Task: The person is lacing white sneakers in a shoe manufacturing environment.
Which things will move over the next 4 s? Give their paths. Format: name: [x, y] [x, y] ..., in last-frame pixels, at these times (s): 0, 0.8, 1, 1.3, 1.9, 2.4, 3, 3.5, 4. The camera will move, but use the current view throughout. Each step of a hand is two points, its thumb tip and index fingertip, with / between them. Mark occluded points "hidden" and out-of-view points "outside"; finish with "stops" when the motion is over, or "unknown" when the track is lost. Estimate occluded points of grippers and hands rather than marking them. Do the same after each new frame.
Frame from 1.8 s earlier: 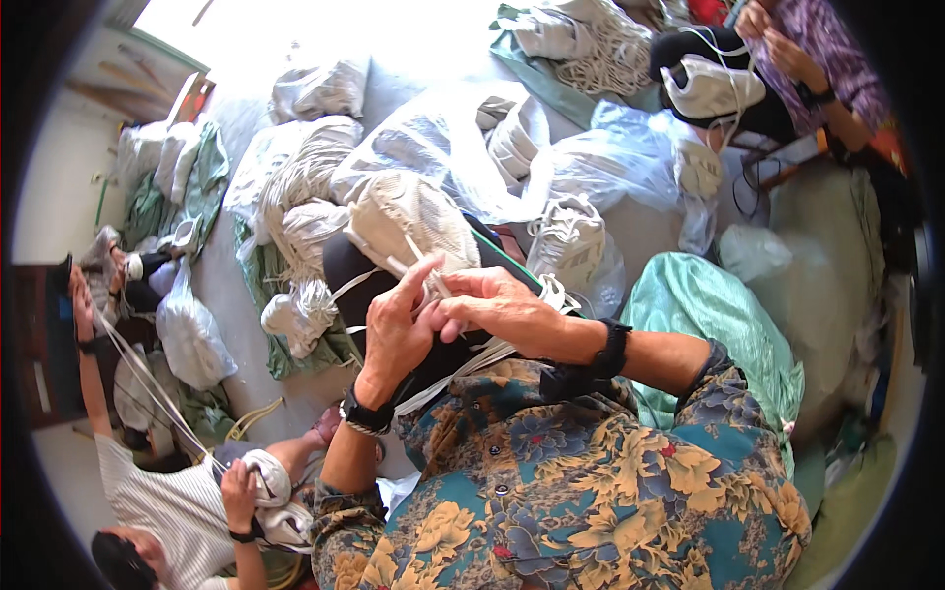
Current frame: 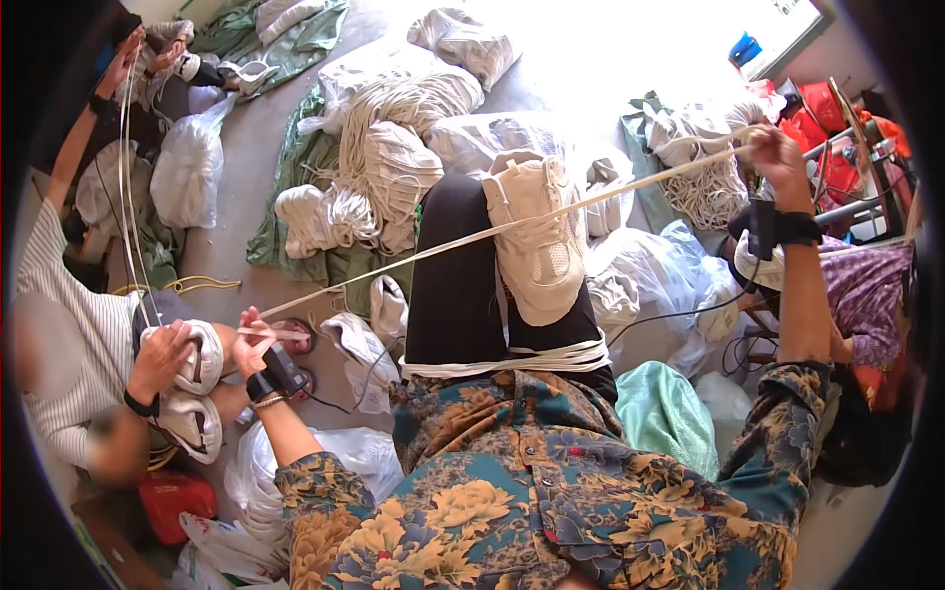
white shoelace: [534, 220] [528, 225] [546, 225] [533, 227] [536, 232] [531, 227] [510, 240] [559, 236] [543, 231]
left hand: [243, 316]/[246, 310] [362, 260]/[363, 258] [488, 228]/[485, 232] [495, 227]/[488, 232] [497, 226]/[490, 224] [498, 225]/[501, 205] [487, 229]/[492, 219] [552, 226]/[551, 230] [538, 207]/[541, 217]
right hand: [764, 122]/[760, 116] [839, 292]/[838, 290] [813, 316]/[811, 314] [721, 267]/[717, 264] [569, 211]/[561, 204] [558, 202]/[553, 194] [513, 221]/[506, 208] [555, 195]/[552, 191] [566, 218]/[556, 206]

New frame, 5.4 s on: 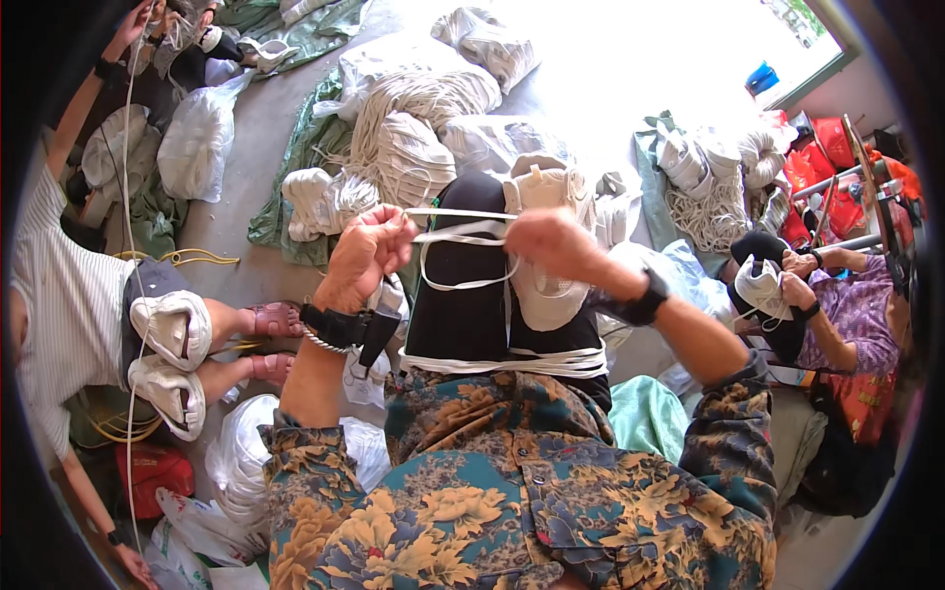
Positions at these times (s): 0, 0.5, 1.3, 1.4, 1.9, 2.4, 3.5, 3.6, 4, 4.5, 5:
white shoelace: [472, 224] [544, 225] [545, 221] [556, 223] [547, 228] [550, 223] [554, 219] [545, 226] [541, 225] [542, 225] [549, 230]
left hand: [403, 210]/[404, 215] [183, 316]/[189, 309] [480, 229]/[480, 225] [521, 236]/[523, 231] [522, 234]/[524, 227] [528, 235]/[524, 221] [500, 208]/[502, 211] [496, 214]/[497, 219] [488, 213]/[495, 214] [512, 227]/[506, 252] [504, 225]/[497, 226]
right hand: [530, 241]/[523, 236] [811, 150]/[802, 143] [694, 205]/[685, 207] [620, 226]/[612, 225] [570, 221]/[565, 216] [573, 226]/[577, 217] [862, 238]/[857, 235] [862, 242]/[858, 240] [849, 291]/[846, 295] [754, 299]/[748, 294] [587, 223]/[580, 223]

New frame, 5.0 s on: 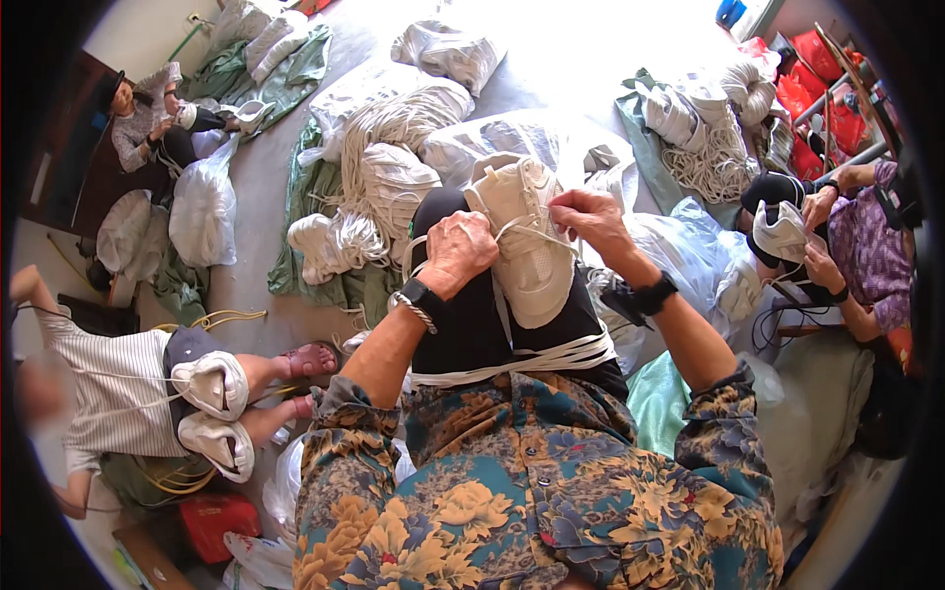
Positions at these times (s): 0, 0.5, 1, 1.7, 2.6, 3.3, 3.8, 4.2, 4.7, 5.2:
white shoelace: [523, 226] [515, 225] [495, 237] [526, 226] [544, 223] [488, 237] [520, 226] [522, 229] [518, 230] [475, 232]
left hand: [478, 232]/[474, 234] [477, 235]/[474, 238] [470, 231]/[485, 211] [505, 209]/[506, 192] [527, 193]/[530, 194] [473, 230]/[470, 238] [494, 213]/[490, 216] [496, 216]/[491, 216] [499, 215]/[493, 215] [450, 247]/[444, 250]
right hand: [558, 209]/[553, 211] [535, 193]/[532, 184] [493, 218]/[494, 210] [535, 186]/[530, 178] [548, 199]/[535, 189] [483, 227]/[480, 222] [524, 191]/[522, 189] [524, 204]/[521, 202] [523, 203]/[522, 198] [488, 219]/[486, 216]

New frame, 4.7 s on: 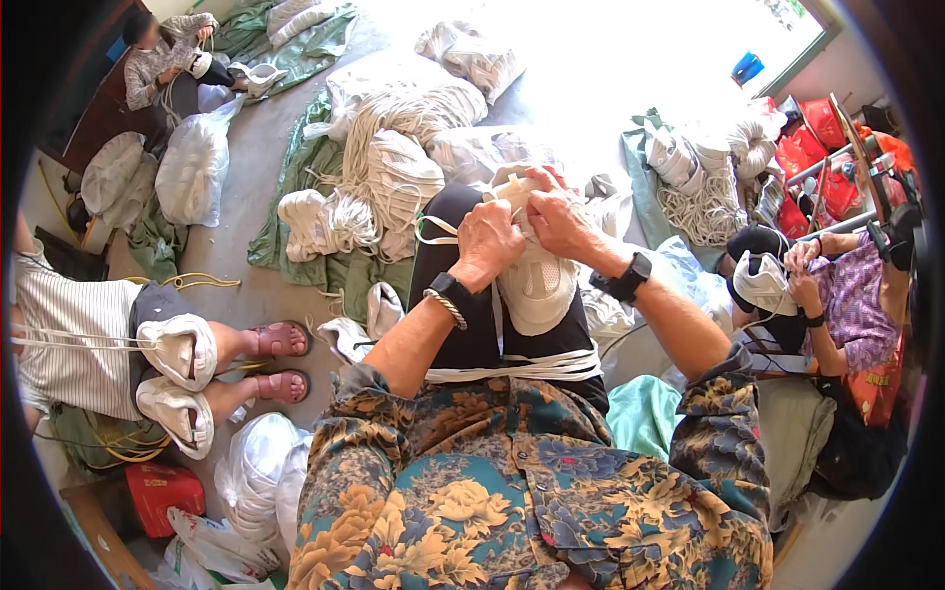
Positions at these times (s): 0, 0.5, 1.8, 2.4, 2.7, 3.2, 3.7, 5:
white shoelace: [529, 240] [489, 234] [531, 246] [535, 242] [531, 228] [531, 223] stops
left hand: [514, 223]/[507, 222] [462, 245]/[455, 247] [507, 218]/[504, 213] [517, 219]/[513, 219] [491, 220]/[485, 212] [396, 238]/[392, 234] [446, 235]/[442, 226] [492, 226]/[489, 220]
right hand: [539, 215]/[538, 211] [506, 225]/[504, 222] [534, 214]/[533, 213] [540, 214]/[541, 213] [598, 169]/[598, 171] [765, 141]/[771, 147] [674, 179]/[666, 178] [545, 202]/[555, 202]

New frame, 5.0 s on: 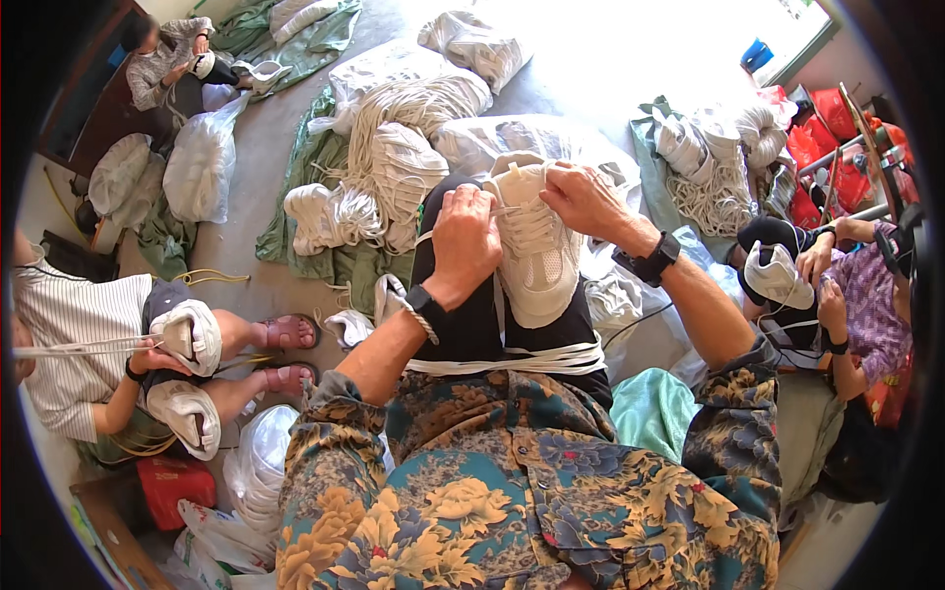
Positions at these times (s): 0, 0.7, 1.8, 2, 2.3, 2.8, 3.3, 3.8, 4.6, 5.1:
white shoelace: [526, 214] [528, 209] [537, 212] [528, 214] [529, 212] [527, 215] [522, 235] [524, 236] [540, 220] [506, 220]
left hand: [493, 217]/[490, 211] [477, 231]/[476, 229] [293, 296]/[294, 292] [266, 338]/[267, 335] [319, 282]/[323, 282] [491, 221]/[492, 232] [492, 221]/[491, 223] [495, 213]/[493, 198] [528, 198]/[532, 190] [591, 258]/[582, 260]
right hand: [547, 192]/[558, 191] [603, 173]/[601, 173] [606, 203]/[601, 207] [566, 207]/[568, 210] [561, 202]/[570, 206] [547, 179]/[551, 175] [513, 207]/[507, 207] [514, 211]/[508, 209] [564, 183]/[559, 177] [562, 195]/[545, 184]

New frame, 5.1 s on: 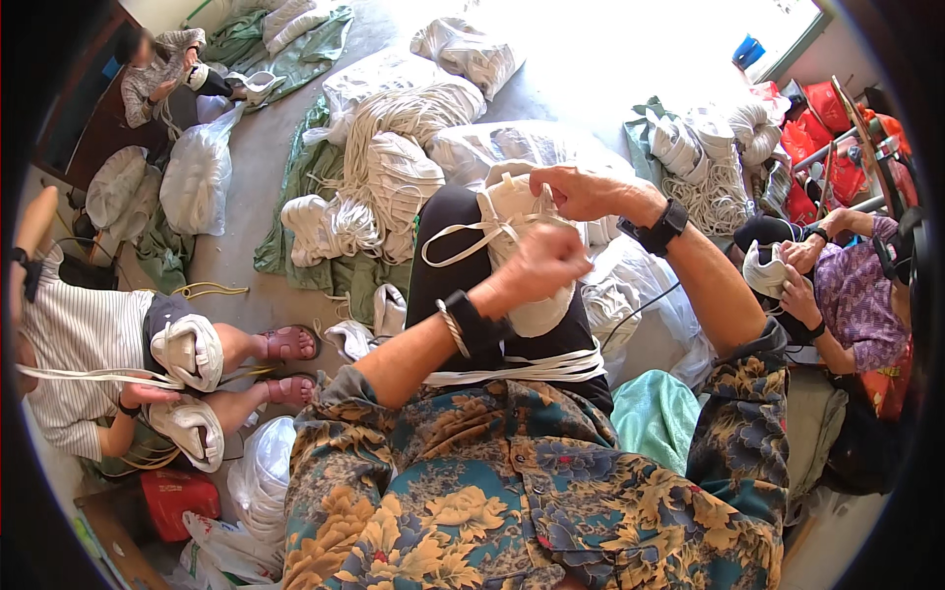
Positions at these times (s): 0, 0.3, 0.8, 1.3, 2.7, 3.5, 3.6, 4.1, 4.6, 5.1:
white shoelace: [502, 229] [541, 223] [504, 216] [528, 203] [528, 208] [526, 218] [524, 218] [527, 217] [525, 217] [519, 218]
left hand: [588, 264]/[579, 267] [544, 190]/[542, 199] [390, 227]/[390, 232] [400, 197]/[412, 195] [475, 217]/[475, 214] [488, 221]/[488, 236] [484, 226]/[486, 239] [486, 218]/[483, 221] [484, 212]/[489, 195] [481, 215]/[488, 202]
right hand: [558, 202]/[540, 191] [559, 200]/[551, 192] [518, 197]/[511, 191] [651, 99]/[642, 104] [783, 127]/[776, 123] [672, 201]/[666, 201] [637, 198]/[630, 201] [560, 201]/[560, 211] [547, 204]/[542, 200] [546, 191]/[535, 175]

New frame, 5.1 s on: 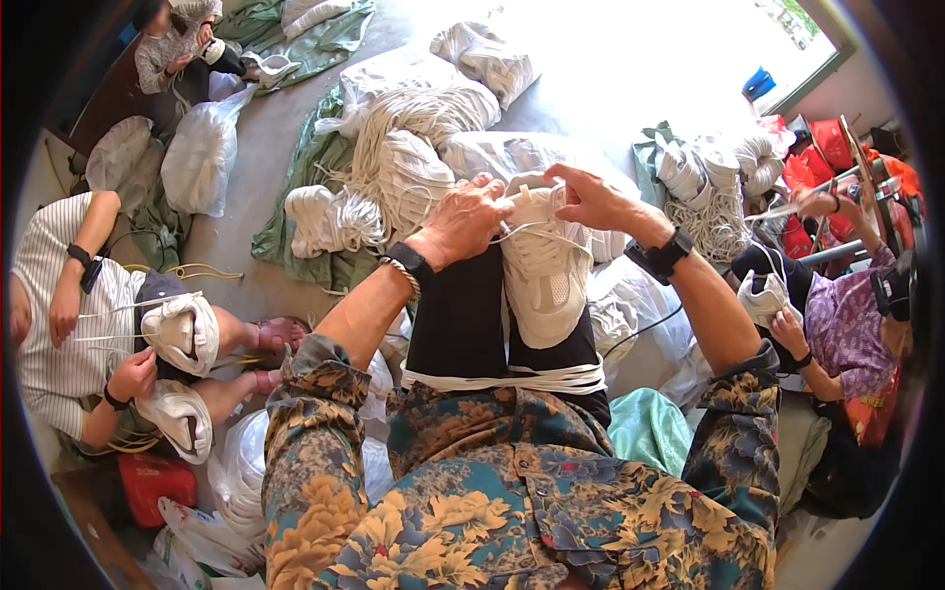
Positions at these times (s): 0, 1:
white shoelace: [537, 230] [566, 228]
left hand: [501, 223]/[508, 210] [564, 213]/[561, 215]
right hand: [566, 206]/[556, 189] [577, 222]/[578, 212]

